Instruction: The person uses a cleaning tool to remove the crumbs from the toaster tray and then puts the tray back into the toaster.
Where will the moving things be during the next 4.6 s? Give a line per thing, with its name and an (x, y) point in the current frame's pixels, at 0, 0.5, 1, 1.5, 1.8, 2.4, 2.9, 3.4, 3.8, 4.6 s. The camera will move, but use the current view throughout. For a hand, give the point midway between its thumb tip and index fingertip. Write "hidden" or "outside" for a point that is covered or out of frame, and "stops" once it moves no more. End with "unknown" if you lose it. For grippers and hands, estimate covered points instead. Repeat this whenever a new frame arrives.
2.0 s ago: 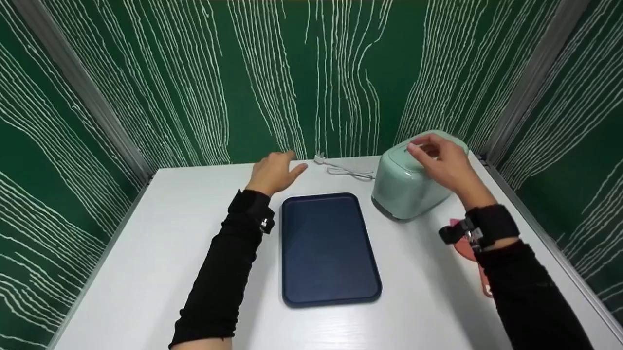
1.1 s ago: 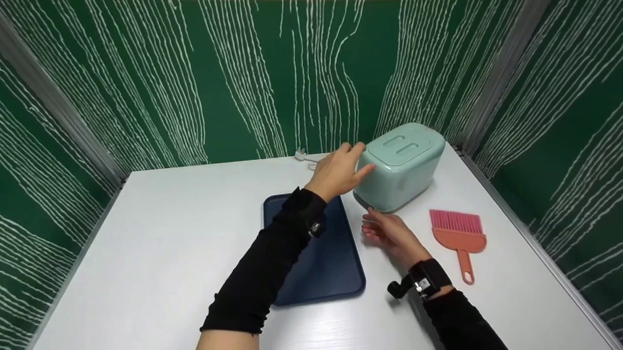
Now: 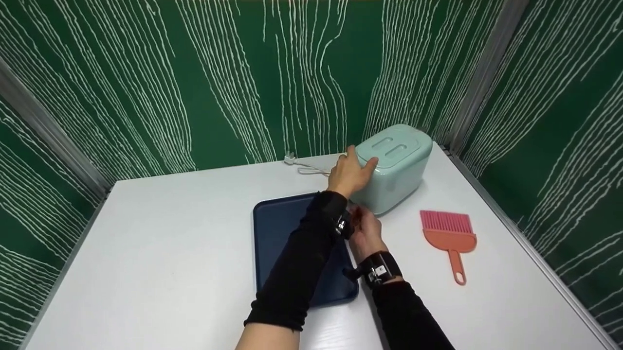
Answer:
right hand: (369, 206) (368, 206) (368, 205) (365, 203) (364, 203) (363, 195) (365, 211) (365, 201) (364, 202) (362, 208)

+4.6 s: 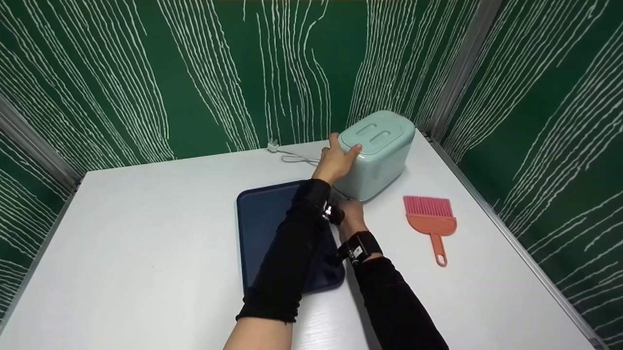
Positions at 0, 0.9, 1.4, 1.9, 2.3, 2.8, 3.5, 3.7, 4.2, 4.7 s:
right hand: (347, 194) (351, 204) (349, 202) (349, 205) (348, 208) (346, 209) stops

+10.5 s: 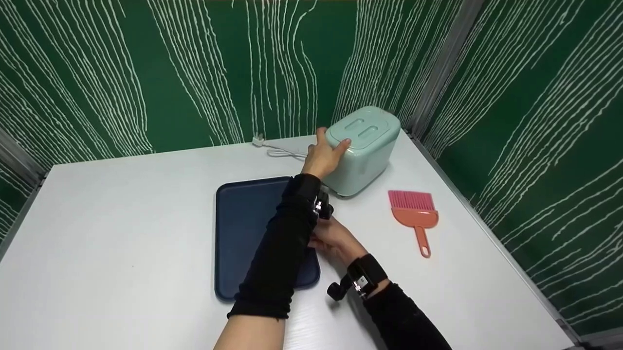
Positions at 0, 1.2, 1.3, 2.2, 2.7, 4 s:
metal toaster crumb tray: hidden (308, 204) (307, 203) (307, 197) (297, 199) (281, 208)
left hand: (349, 132) (319, 152) (317, 155) (302, 194) (295, 210) (288, 220)
right hand: (317, 224) (313, 221) (312, 221) (311, 218) (301, 223) (286, 233)

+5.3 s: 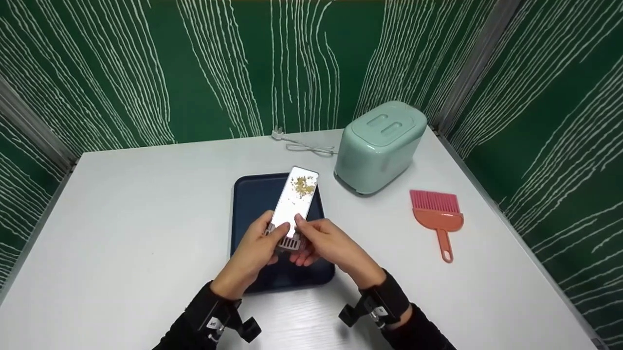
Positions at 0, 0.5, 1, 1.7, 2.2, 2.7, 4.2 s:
metal toaster crumb tray: (294, 206) (285, 209) (270, 212) (259, 217) (259, 218) (259, 219) (262, 226)
orange hand brush with pink bristles: (437, 217) (437, 217) (437, 217) (436, 214) (437, 216) (443, 214) (418, 177)
left hand: (302, 222) (294, 221) (278, 223) (267, 228) (267, 228) (266, 229) (266, 236)
right hand: (305, 230) (339, 226) (395, 222) (451, 230) (461, 239) (463, 234) (444, 199)

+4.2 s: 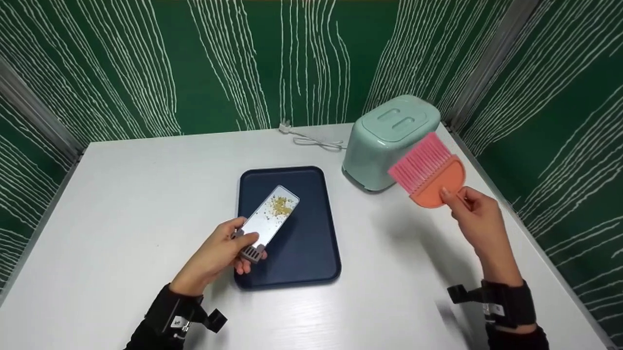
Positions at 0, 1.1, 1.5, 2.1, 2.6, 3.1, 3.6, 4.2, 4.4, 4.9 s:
metal toaster crumb tray: (268, 222) (261, 235) (255, 244) (249, 244) (253, 224) (258, 220) (262, 217) (255, 234) (250, 241) (243, 240)
orange hand brush with pink bristles: (431, 175) (292, 198) (283, 205) (283, 210) (292, 204) (302, 200) (313, 184) (290, 195) (283, 204) (281, 212)
left hand: (272, 231) (274, 228) (276, 225) (272, 230) (270, 226) (266, 219) stops
right hand: (457, 198) (330, 207) (318, 213) (319, 218) (328, 213) (337, 207) (348, 197) (327, 207) (318, 213) (320, 219)

